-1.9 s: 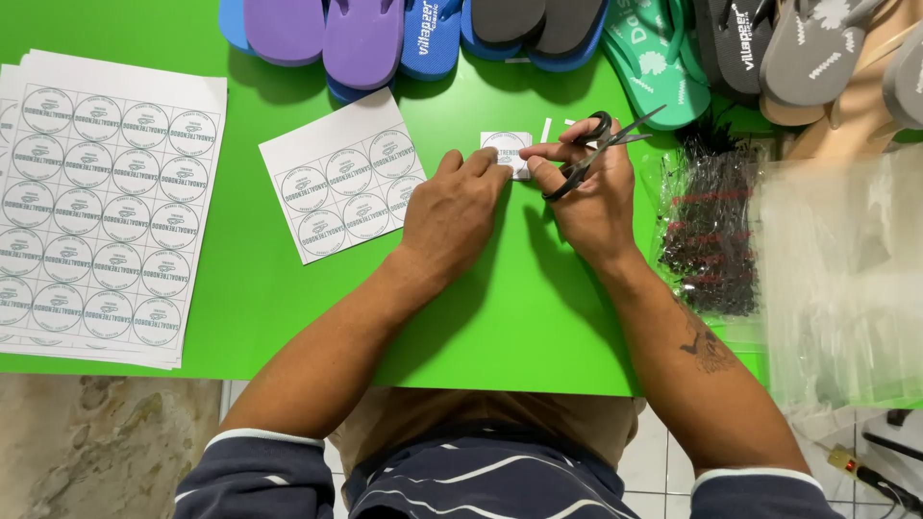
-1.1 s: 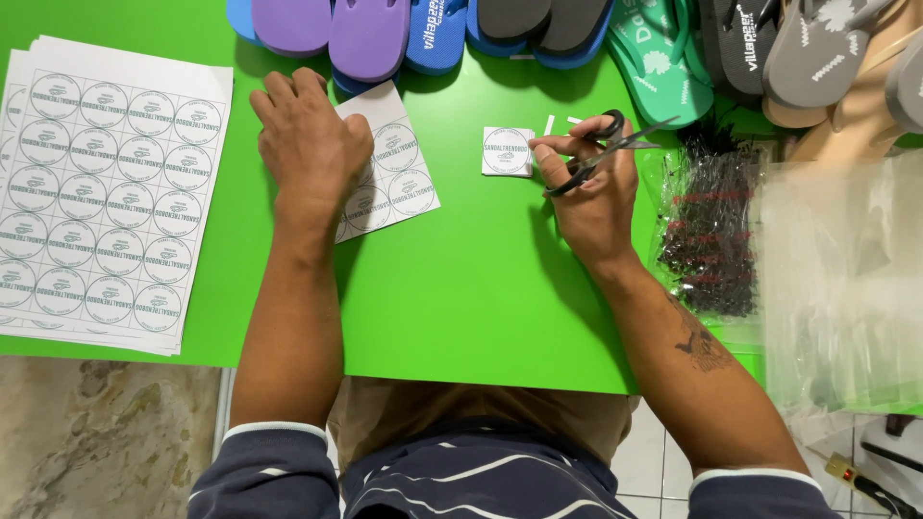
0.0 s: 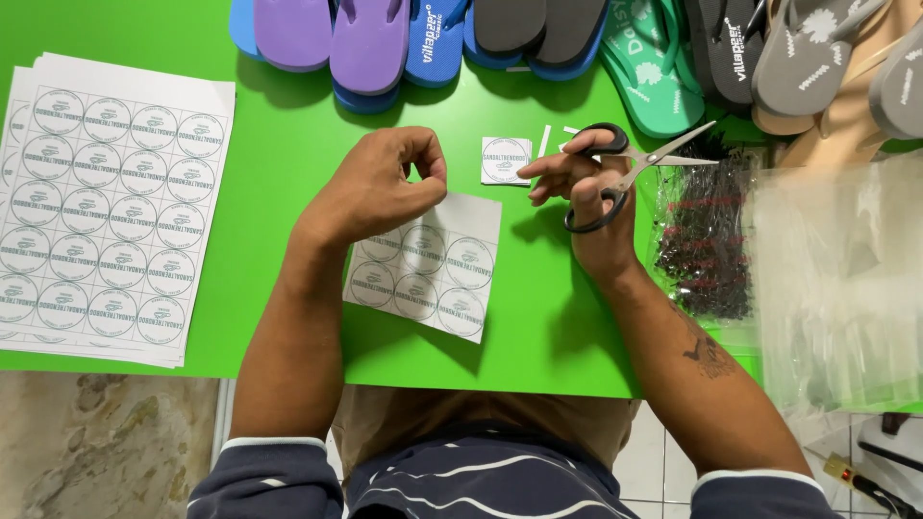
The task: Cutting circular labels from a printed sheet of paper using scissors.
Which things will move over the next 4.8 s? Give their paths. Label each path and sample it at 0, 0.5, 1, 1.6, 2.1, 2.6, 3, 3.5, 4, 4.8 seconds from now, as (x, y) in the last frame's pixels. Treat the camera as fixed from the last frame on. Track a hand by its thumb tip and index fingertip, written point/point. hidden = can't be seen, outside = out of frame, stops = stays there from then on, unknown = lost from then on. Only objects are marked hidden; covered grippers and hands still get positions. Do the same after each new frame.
black-handled scissors: (637, 164) (650, 157) (682, 158) (621, 153) (541, 206) (547, 199) stops
partial sheet of printed circular labels: (425, 259) (521, 134) (544, 96) (454, 51) (477, 61) (501, 70) (509, 71) stops
left hand: (440, 183)/(441, 181) (431, 93)/(374, 53) (513, 139)/(495, 157) (467, 104)/(442, 97) (483, 118)/(461, 105) (496, 131)/(477, 111) (500, 136)/(483, 119) stops
right hand: (591, 185)/(572, 149) (566, 161)/(611, 143) (597, 138)/(649, 130) (568, 163)/(566, 162) (523, 230)/(525, 258) (529, 216)/(531, 252) stops

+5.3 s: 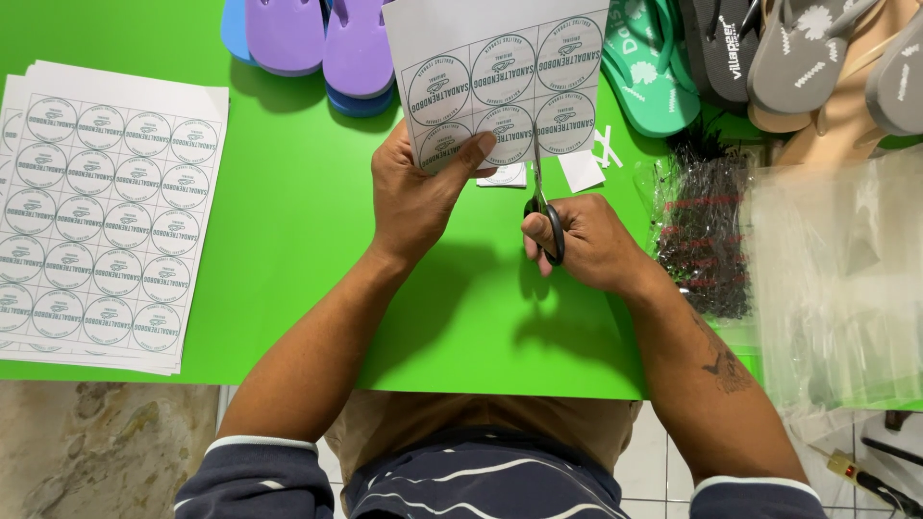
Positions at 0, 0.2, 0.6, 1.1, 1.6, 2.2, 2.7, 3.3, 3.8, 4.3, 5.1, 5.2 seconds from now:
partial sheet of printed circular labels: (498, 72) (497, 72) (494, 71) (492, 73) (471, 81) (488, 95) (488, 95) (485, 94) (484, 93) (498, 103) stops
left hand: (493, 137)/(476, 123) (490, 137)/(476, 123) (490, 137)/(473, 123) (489, 135)/(472, 118) (479, 118)/(450, 105) (501, 149)/(479, 125) (500, 149)/(479, 130) (497, 149)/(476, 129) (500, 146)/(478, 127) (507, 157)/(486, 140) stops

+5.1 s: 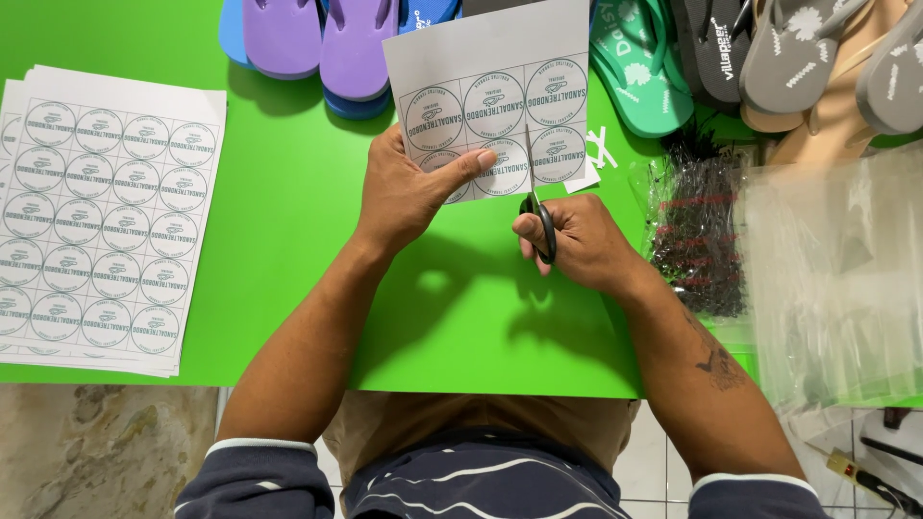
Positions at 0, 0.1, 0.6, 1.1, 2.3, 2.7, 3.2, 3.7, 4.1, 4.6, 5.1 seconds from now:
partial sheet of printed circular labels: (490, 104) (491, 103) (489, 102) (489, 102) (493, 122) (491, 120) (489, 121) (489, 120) (502, 137) stops
left hand: (497, 157)/(478, 139) (497, 159)/(478, 141) (499, 156)/(479, 141) (501, 156)/(480, 142) (500, 159)/(480, 146) (498, 158)/(479, 144) (500, 157)/(478, 141) (499, 158)/(478, 142) (502, 174)/(483, 158) stops

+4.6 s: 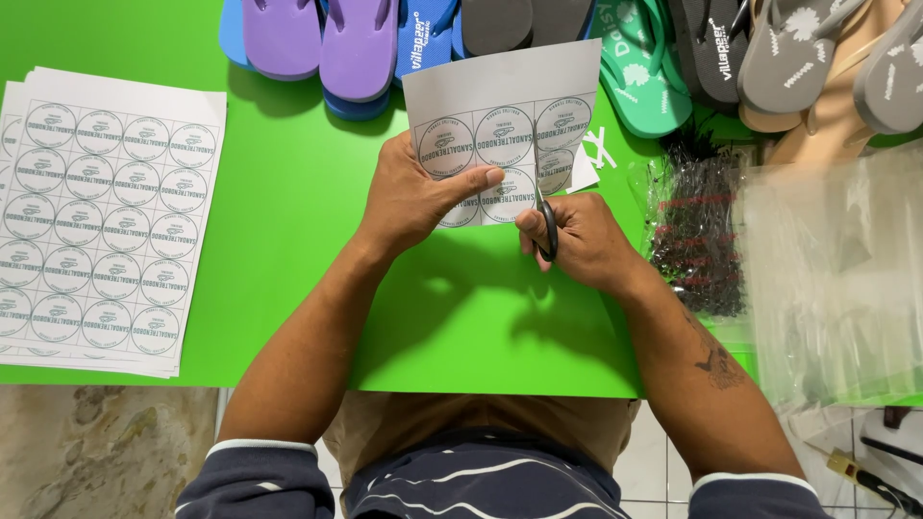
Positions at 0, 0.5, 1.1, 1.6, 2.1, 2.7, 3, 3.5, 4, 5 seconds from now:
partial sheet of printed circular labels: (502, 136) (500, 134) (499, 133) (497, 136) (506, 152) (504, 149) (503, 149) (506, 150) (515, 164) (508, 160)
left hand: (502, 174)/(483, 161) (503, 173)/(484, 159) (503, 169)/(484, 157) (505, 170)/(482, 153) (504, 184)/(488, 167) (502, 182)/(486, 164) (503, 182)/(485, 164) (505, 185)/(486, 169) (510, 196)/(492, 179) (507, 192)/(491, 175)

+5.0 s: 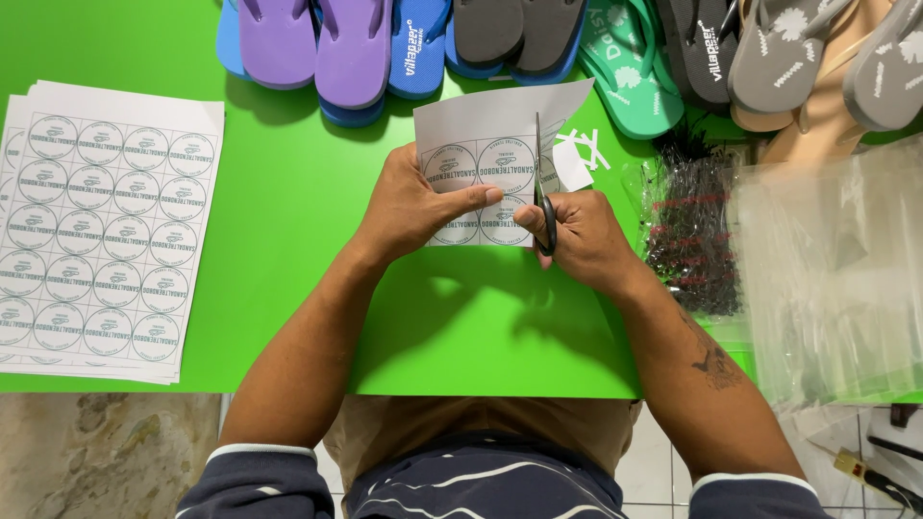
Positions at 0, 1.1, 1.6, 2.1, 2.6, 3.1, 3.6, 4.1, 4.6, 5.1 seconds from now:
black-handled scissors: (539, 189) (545, 188) (542, 185) (548, 185) (548, 182) (552, 175) (617, 149) (691, 141) (668, 143) (591, 158)
partial sheet of printed circular labels: (500, 164) (508, 176) (506, 175) (509, 187) (502, 187) (467, 173) (352, 165) (361, 179) stops
left hand: (500, 195)/(485, 180) (503, 207)/(487, 188) (503, 206)/(488, 189) (504, 217)/(494, 196) (504, 216)/(494, 194) (479, 174)/(472, 167) (342, 151)/(329, 135) (513, 215)/(493, 213) (515, 224)/(486, 222) (517, 219)/(488, 222)
right hand: (513, 207)/(535, 253) (516, 201)/(540, 256) (514, 200)/(538, 254) (520, 196)/(540, 252) (520, 193)/(538, 251) (522, 188)/(529, 238) (602, 162)/(561, 194) (678, 114)/(621, 141) (638, 124)/(591, 156) (548, 187)/(586, 162)

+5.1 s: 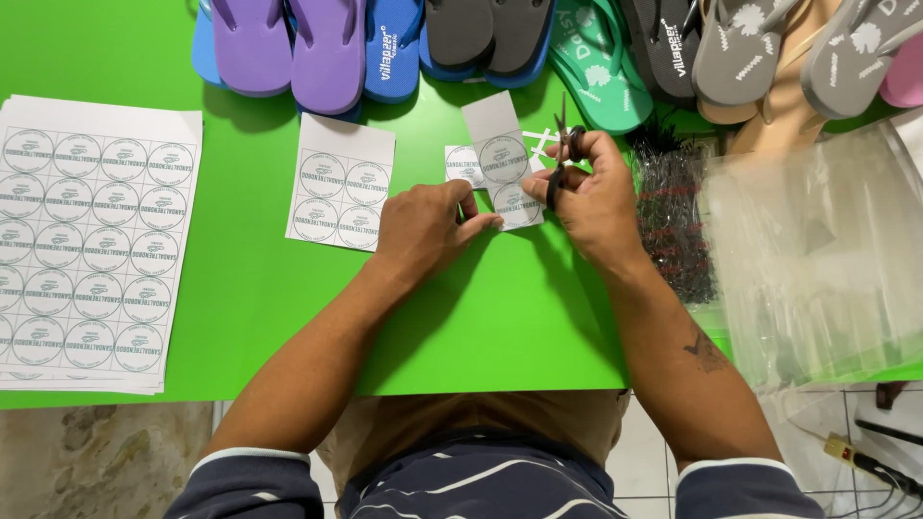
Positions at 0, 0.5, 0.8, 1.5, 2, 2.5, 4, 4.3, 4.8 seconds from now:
black-handled scissors: (562, 153) (571, 150) (591, 149) (631, 134) (511, 204) (499, 212) (498, 206) stops
paper strip with two circular labels: (503, 161) (470, 140) (469, 149) (476, 147) (426, 113) (469, 143) stops
left hand: (494, 216)/(466, 220) (475, 155)/(459, 163) (481, 158)/(471, 169) (482, 161)/(475, 170) (439, 129)/(434, 129) (476, 161)/(473, 151) stops
right hand: (522, 183)/(558, 157) (513, 192)/(550, 162) (527, 170)/(569, 150) (560, 138)/(596, 131) (496, 210)/(498, 255) (480, 229)/(510, 267) (477, 220)/(494, 266) stops

